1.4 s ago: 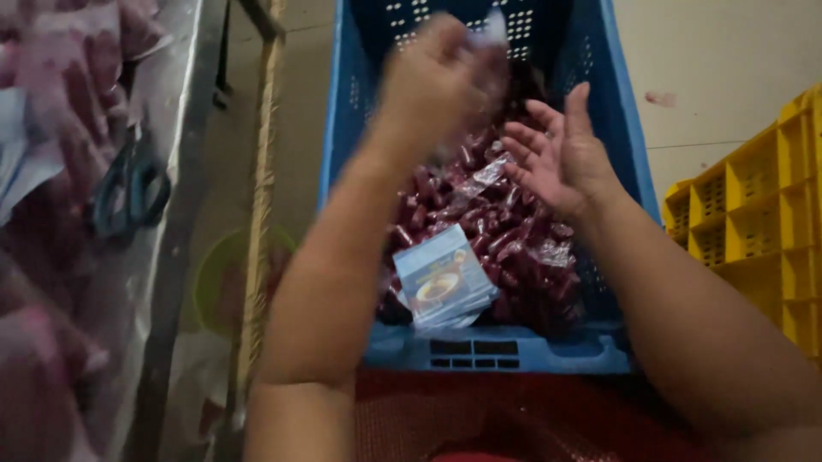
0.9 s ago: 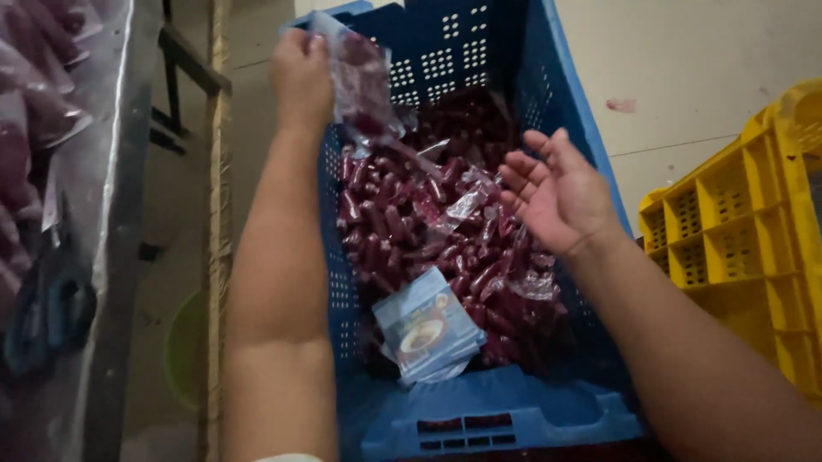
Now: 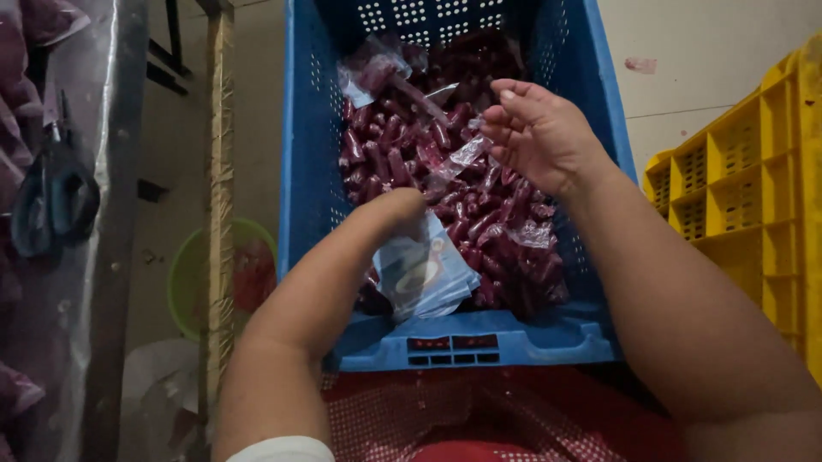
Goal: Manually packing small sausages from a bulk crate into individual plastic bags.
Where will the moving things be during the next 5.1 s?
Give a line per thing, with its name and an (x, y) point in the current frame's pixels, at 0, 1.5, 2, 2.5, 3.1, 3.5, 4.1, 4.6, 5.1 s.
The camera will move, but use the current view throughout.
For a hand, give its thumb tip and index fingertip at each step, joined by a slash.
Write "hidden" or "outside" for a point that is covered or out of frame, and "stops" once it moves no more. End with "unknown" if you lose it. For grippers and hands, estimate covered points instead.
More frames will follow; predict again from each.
blue printed plastic bag: (414, 263) (475, 142) (520, 127) (521, 138) (500, 158) (501, 145) (480, 148) (431, 127) (443, 148)
left hand: (423, 241)/(417, 225) (492, 129)/(479, 119) (441, 145)/(437, 147) (425, 165)/(421, 154) (486, 131)/(481, 110) (489, 148)/(489, 140) (488, 155)/(478, 142) (453, 120)/(431, 130) (453, 130)/(432, 141)
right hand: (503, 93)/(500, 83) (479, 115)/(486, 129) (531, 112)/(522, 104) (534, 121)/(512, 98) (501, 122)/(493, 105) (499, 110)/(491, 104) (490, 113)/(478, 101) (493, 94)/(478, 101) (488, 126)/(467, 115)

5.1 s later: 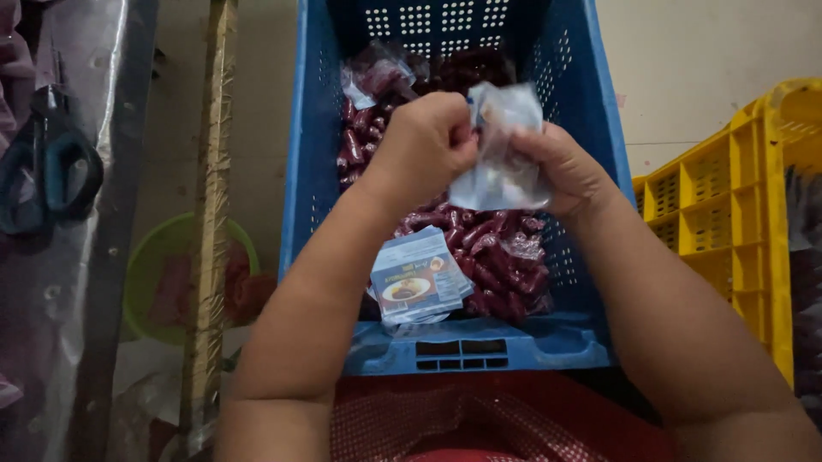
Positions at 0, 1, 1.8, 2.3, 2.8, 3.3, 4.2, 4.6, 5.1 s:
blue printed plastic bag: (501, 149) (530, 104) (526, 96) (499, 126) (536, 109) (519, 101) (505, 119) (537, 101) (542, 92)
small red sausage: (496, 130) (524, 125) (509, 123) (493, 153) (502, 142) (511, 132) (498, 155) (515, 148) (536, 139)
small red sausage: hidden hidden (416, 60) (448, 102) (511, 81) (522, 108) hidden hidden hidden
small red sausage: hidden hidden hidden hidden hidden hidden (460, 91) (511, 67) hidden
left hand: (471, 137)/(453, 145) (407, 163)/(398, 163) (414, 50)/(393, 33) (480, 112)/(459, 104) (499, 88)/(492, 79) (373, 142)/(375, 137) (479, 109)/(467, 90) (525, 78)/(506, 78) (401, 103)/(399, 104)
right hand: (510, 136)/(483, 124) (573, 85)/(523, 75) (558, 69)/(519, 67) (527, 102)/(491, 104) (556, 89)/(525, 85) (574, 70)/(514, 65) (541, 89)/(502, 88) (559, 80)/(530, 80) (610, 55)/(539, 62)

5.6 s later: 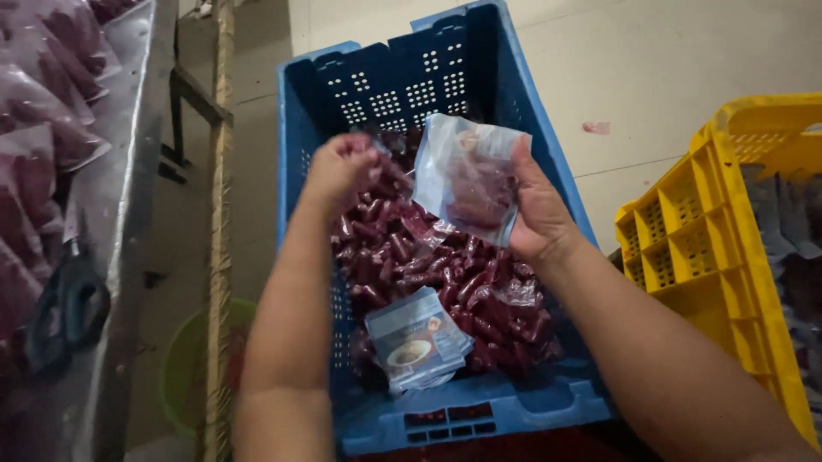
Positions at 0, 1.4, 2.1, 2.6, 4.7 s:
blue printed plastic bag: (469, 177) (485, 168) (463, 187) (446, 206) (466, 180)
small red sausage: (474, 214) hidden (466, 234) (451, 249) hidden
left hand: (383, 161)/(371, 145) (397, 163)/(405, 159) (372, 208)/(372, 209) (390, 216)/(389, 198) unknown
right hand: (524, 132)/(468, 144) (518, 143)/(480, 139) (540, 136)/(464, 141) (523, 157)/(442, 169) (486, 161)/(472, 157)

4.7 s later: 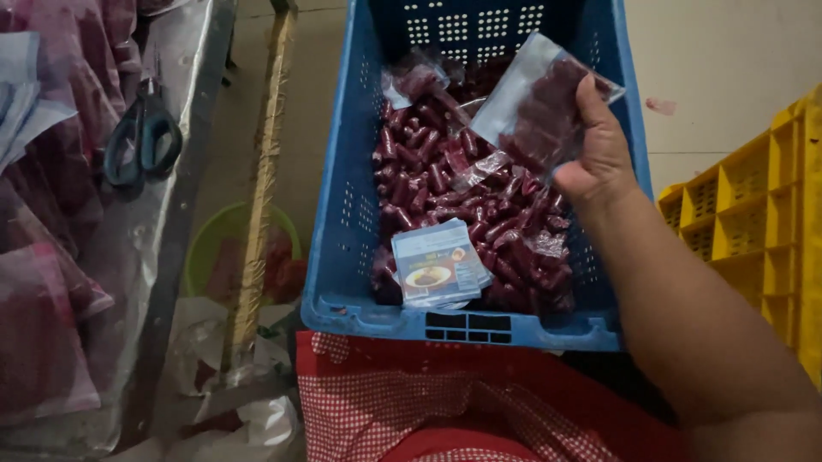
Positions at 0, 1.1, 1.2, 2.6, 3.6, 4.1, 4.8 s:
blue printed plastic bag: (543, 109) outside outside (463, 69) stops
blue printed plastic bag: hidden hidden hidden hidden (481, 170) (555, 109) (552, 116)
right hand: (582, 81)/(559, 82) (602, 84)/(575, 89) (603, 85)/(581, 90) (539, 105)/(535, 98) (483, 164)/(479, 169) (565, 121)/(575, 95) (564, 87)/(566, 126)

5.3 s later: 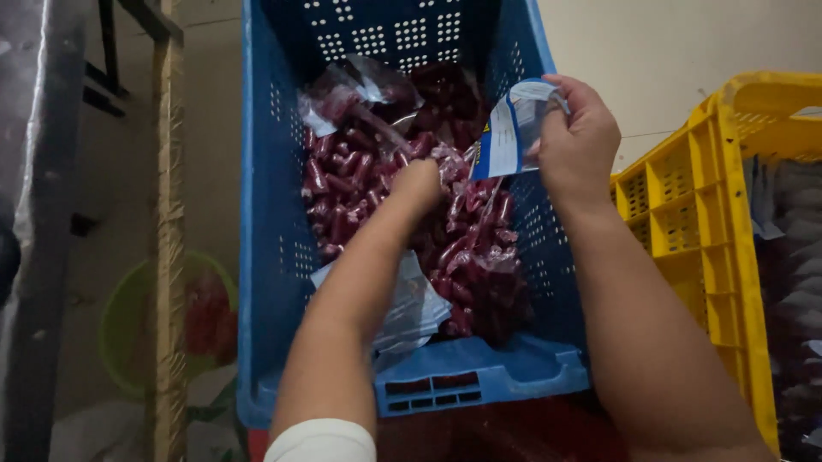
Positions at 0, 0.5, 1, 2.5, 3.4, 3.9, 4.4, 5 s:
blue printed plastic bag: (514, 131) (517, 125) (517, 128) (447, 171) (453, 171) (464, 163) (473, 138) (458, 145)
small red sausage: hidden hidden hidden (431, 155) hidden hidden (469, 157) (460, 159)
left hand: (439, 190)/(432, 181) (405, 145)/(406, 152) (444, 171)/(438, 161) (421, 173)/(411, 169) (428, 165)/(411, 167) (369, 140)/(347, 133) (365, 204)/(371, 197) (385, 135)/(374, 103)
right hand: (546, 97)/(541, 77) (560, 95)/(550, 77) (558, 91)/(548, 82) (527, 101)/(518, 76) (439, 151)/(445, 147) (462, 144)/(461, 128) (477, 128)/(473, 118) (485, 108)/(454, 116)

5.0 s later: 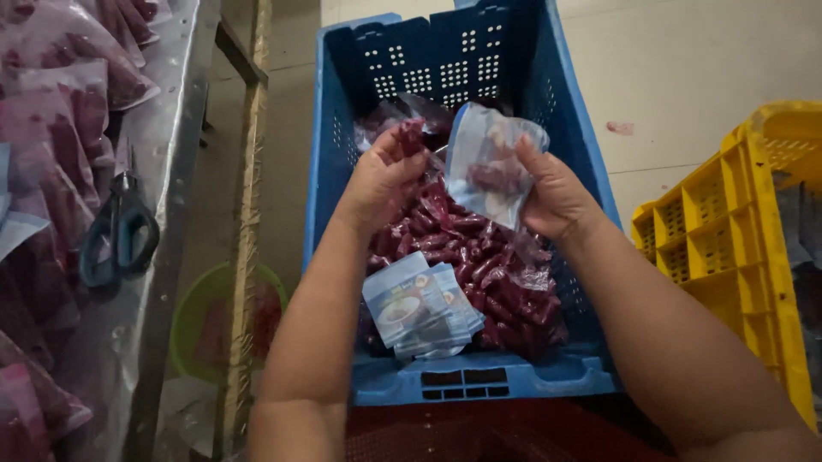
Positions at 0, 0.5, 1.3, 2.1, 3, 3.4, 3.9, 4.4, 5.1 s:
blue printed plastic bag: (493, 164) (484, 173) (482, 180) (501, 151) (480, 189) (507, 149) (505, 149) (496, 156) (470, 188)
small red sausage: (495, 177) (484, 182) (486, 195) (503, 180) (484, 219) (505, 191) (503, 190) (497, 195) (476, 224)
small red sausage: (411, 139) (423, 145) (471, 160) (506, 163) (485, 202) hidden hidden hidden hidden
small red sausage: hidden hidden hidden hidden (469, 176) (515, 155) hidden hidden hidden
small red sausage: hidden hidden hidden hidden hidden hidden hidden (406, 144) (438, 166)
left hand: (431, 155)/(422, 130) (432, 151)/(424, 122) (469, 173)/(454, 171) (468, 224)/(461, 216) (475, 184)/(458, 179) (430, 174)/(432, 156) (431, 251)/(428, 243) (417, 158)/(408, 116) (454, 184)/(441, 170)
right hand: (518, 133)/(491, 141) (513, 138)/(487, 143) (497, 150)/(484, 157) (553, 121)/(505, 125) (492, 159)/(480, 163) (538, 130)/(512, 131) (557, 119)/(512, 121) (560, 119)/(501, 126) (488, 158)/(474, 164)

